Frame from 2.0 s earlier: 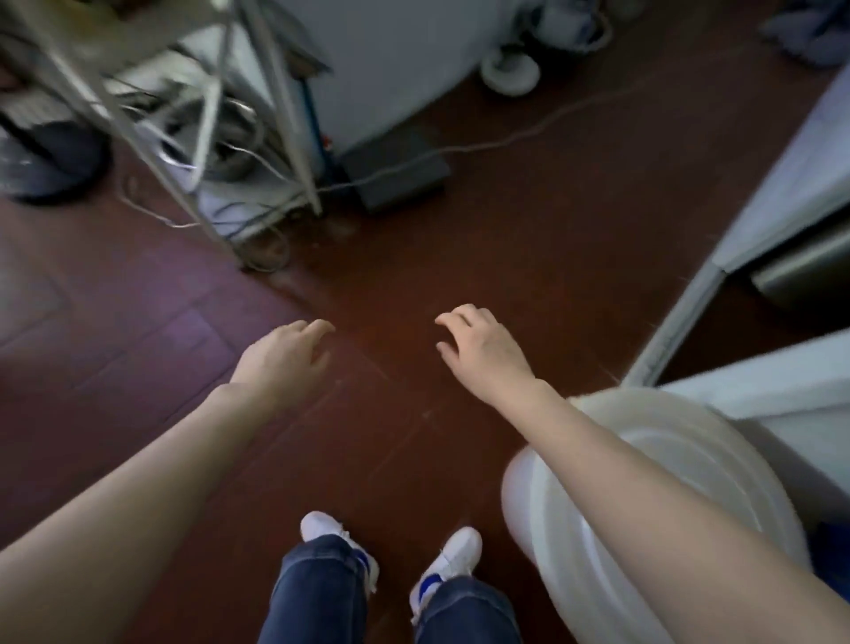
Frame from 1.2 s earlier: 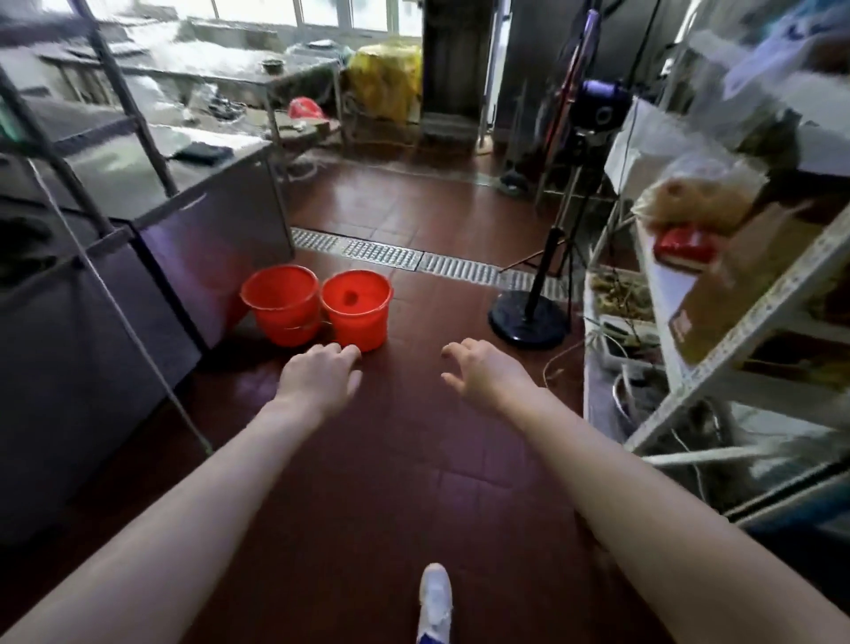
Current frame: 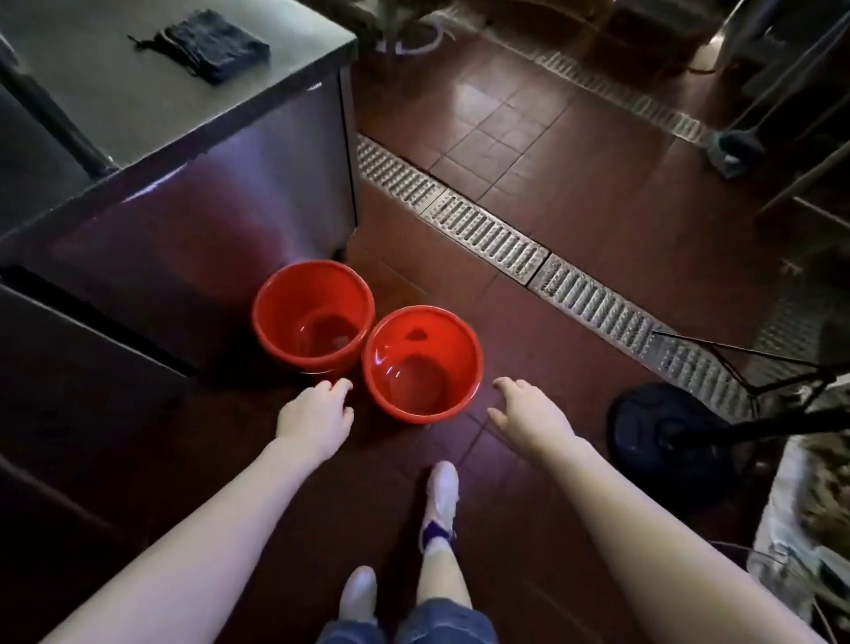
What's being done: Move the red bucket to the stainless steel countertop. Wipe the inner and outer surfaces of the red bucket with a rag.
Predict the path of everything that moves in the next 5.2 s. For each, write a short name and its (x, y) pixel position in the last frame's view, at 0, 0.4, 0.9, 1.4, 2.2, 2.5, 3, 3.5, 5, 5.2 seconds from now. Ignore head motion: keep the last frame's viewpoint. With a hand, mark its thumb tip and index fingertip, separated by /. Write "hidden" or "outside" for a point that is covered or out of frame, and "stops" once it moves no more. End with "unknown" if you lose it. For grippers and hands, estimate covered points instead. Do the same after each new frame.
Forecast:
red plastic bucket: (422, 365) (422, 365) (421, 369) (447, 325) outside outside outside outside outside outside
dark gray rag with yellow trim: (210, 45) (210, 45) (210, 45) (210, 45) (210, 45) (210, 45) (210, 45) (210, 45) (209, 44) (216, 77)
left hand: (350, 400)/(348, 378) (383, 386)/(371, 375) (372, 383)/(376, 373) (387, 319)/(390, 306) outside outside outside outside (235, 28)/(241, 47) (233, 46)/(240, 67)
right hand: (489, 406)/(494, 380) (475, 359)/(480, 343) (471, 373)/(471, 363) (505, 323)/(504, 308) outside outside outside outside outside (203, 9)/(192, 26)

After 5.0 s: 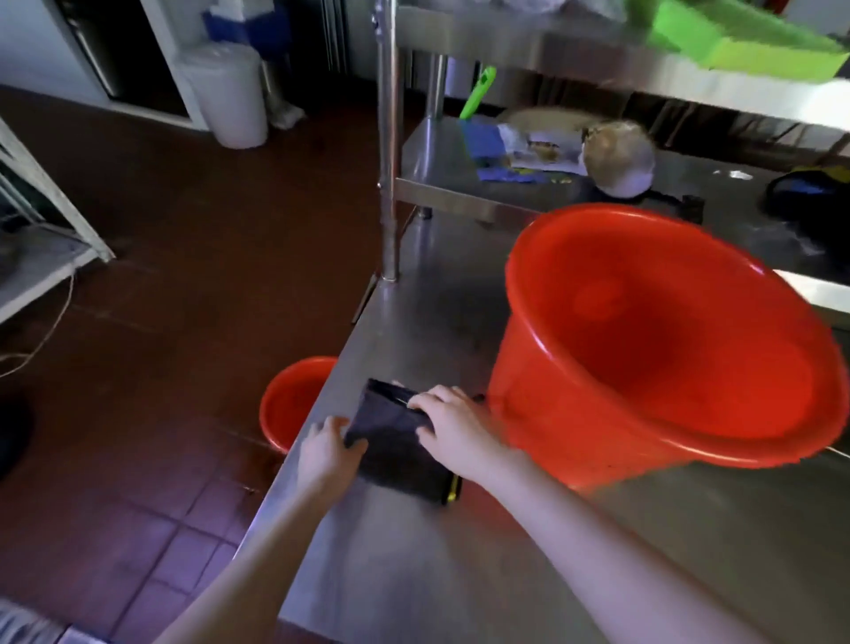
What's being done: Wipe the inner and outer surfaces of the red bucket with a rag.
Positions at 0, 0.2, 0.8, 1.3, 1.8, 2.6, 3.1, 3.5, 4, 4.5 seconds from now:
red plastic bucket: (651, 352) (651, 352) (651, 352) (651, 352) (651, 352) (636, 358) (632, 373) (616, 372) (606, 376) (606, 386)
dark gray rag with yellow trim: (405, 441) (405, 442) (408, 407) (802, 410) (657, 418) (671, 421) (717, 440) (752, 409) (692, 430) (644, 457)
left hand: (361, 441)/(346, 423) (365, 433)/(350, 419) (393, 414)/(388, 398) outside (585, 356)/(557, 327) (630, 430)/(590, 399) (576, 403)/(547, 381) (601, 446)/(573, 417) (598, 467)/(560, 418) (588, 473)/(543, 436)
right hand: (419, 427)/(409, 404) (405, 440)/(403, 413) (397, 456)/(437, 388) outside (681, 398)/(683, 436) (724, 409)/(705, 436) (762, 451)/(735, 459) (808, 416)/(778, 427) (749, 442)/(713, 452) (683, 464)/(665, 485)

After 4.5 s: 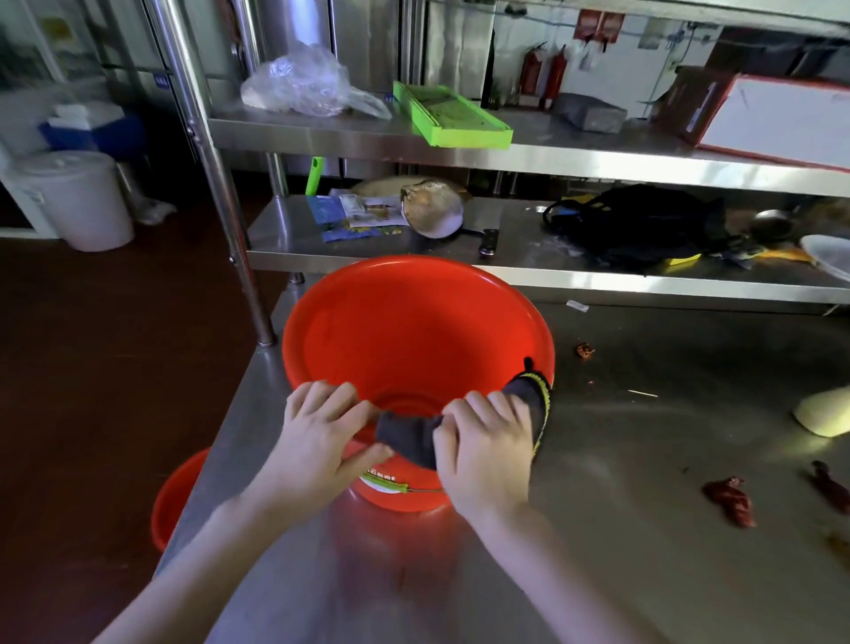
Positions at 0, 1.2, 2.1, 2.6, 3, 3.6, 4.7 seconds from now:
dark gray rag with yellow trim: (465, 425) (531, 392) (465, 441) (524, 367) (491, 410) (469, 421) (507, 391)
left hand: (389, 437)/(369, 425) (345, 427)/(345, 411) (395, 465)/(385, 441) (354, 414)/(354, 397) (385, 435)/(388, 414) (400, 449)/(384, 423) (367, 426)/(351, 404)
right hand: (458, 411)/(457, 433) (524, 380)/(519, 397) (449, 417)/(446, 443) (523, 356)/(518, 380) (477, 394)/(480, 413) (443, 405)/(448, 431) (498, 382)/(495, 408)

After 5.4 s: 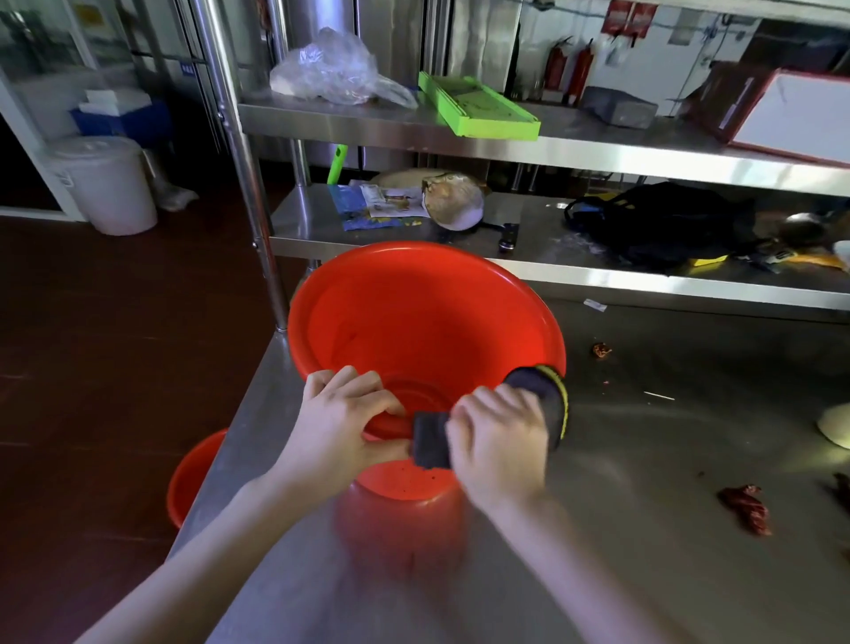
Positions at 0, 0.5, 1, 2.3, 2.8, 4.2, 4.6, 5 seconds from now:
red plastic bucket: (425, 363) (402, 374) (369, 377) (394, 350) (392, 356) (364, 357) (368, 361) (387, 356)
dark gray rag with yellow trim: (489, 422) (450, 469) (401, 475) (413, 367) (384, 429) (364, 402) (388, 374) (426, 375)
left hand: (417, 442)/(398, 421) (269, 388)/(253, 330) (249, 442)/(214, 390) (304, 438)/(243, 417) (318, 451)/(251, 433) (299, 450)/(248, 436) (294, 438)/(264, 431) (292, 414)/(293, 403)
right hand: (467, 404)/(468, 430) (380, 475)/(404, 475) (383, 543)/(382, 499) (378, 376)/(393, 359) (352, 441)/(362, 410) (339, 404)/(345, 380) (362, 378)/(367, 357) (394, 381)/(403, 360)

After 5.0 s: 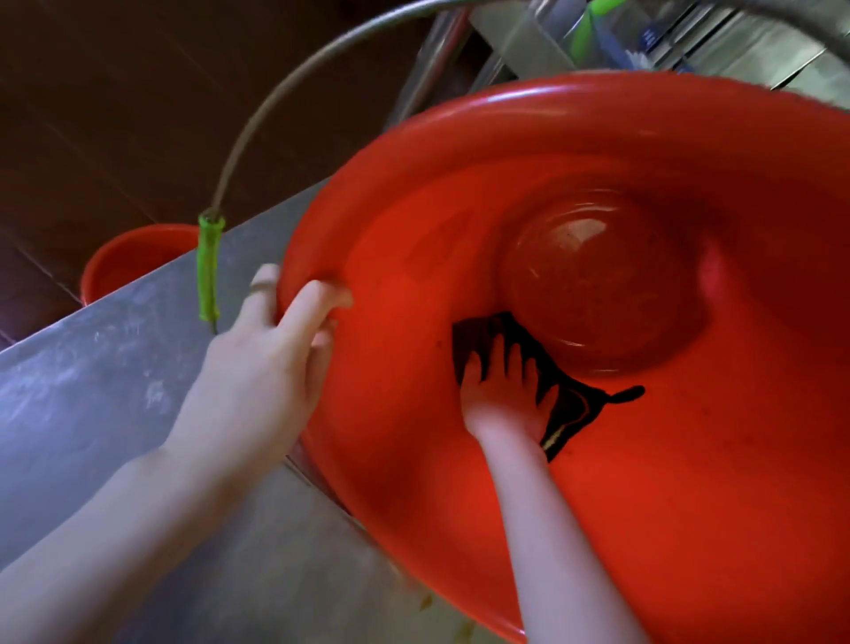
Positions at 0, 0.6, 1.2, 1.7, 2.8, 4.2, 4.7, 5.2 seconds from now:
red plastic bucket: (584, 359) (568, 350) (555, 332) (581, 352) (543, 333) (533, 323) (528, 314) (525, 314)
dark gray rag with yellow trim: (523, 385) (493, 364) (483, 343) (527, 378) (445, 363) (405, 437) (415, 387) (453, 343)
left hand: (326, 320)/(340, 300) (319, 389)/(329, 374) (315, 383)/(340, 337) (314, 318)/(349, 244) (324, 409)/(321, 332) (292, 419)/(294, 332) (311, 419)/(301, 337) (330, 413)/(313, 333)
right hand: (476, 358)/(502, 336) (451, 331)/(480, 320) (446, 301)/(474, 295) (467, 353)/(493, 330) (399, 335)/(436, 303) (338, 443)/(359, 370) (362, 379)/(389, 331) (414, 311)/(443, 288)

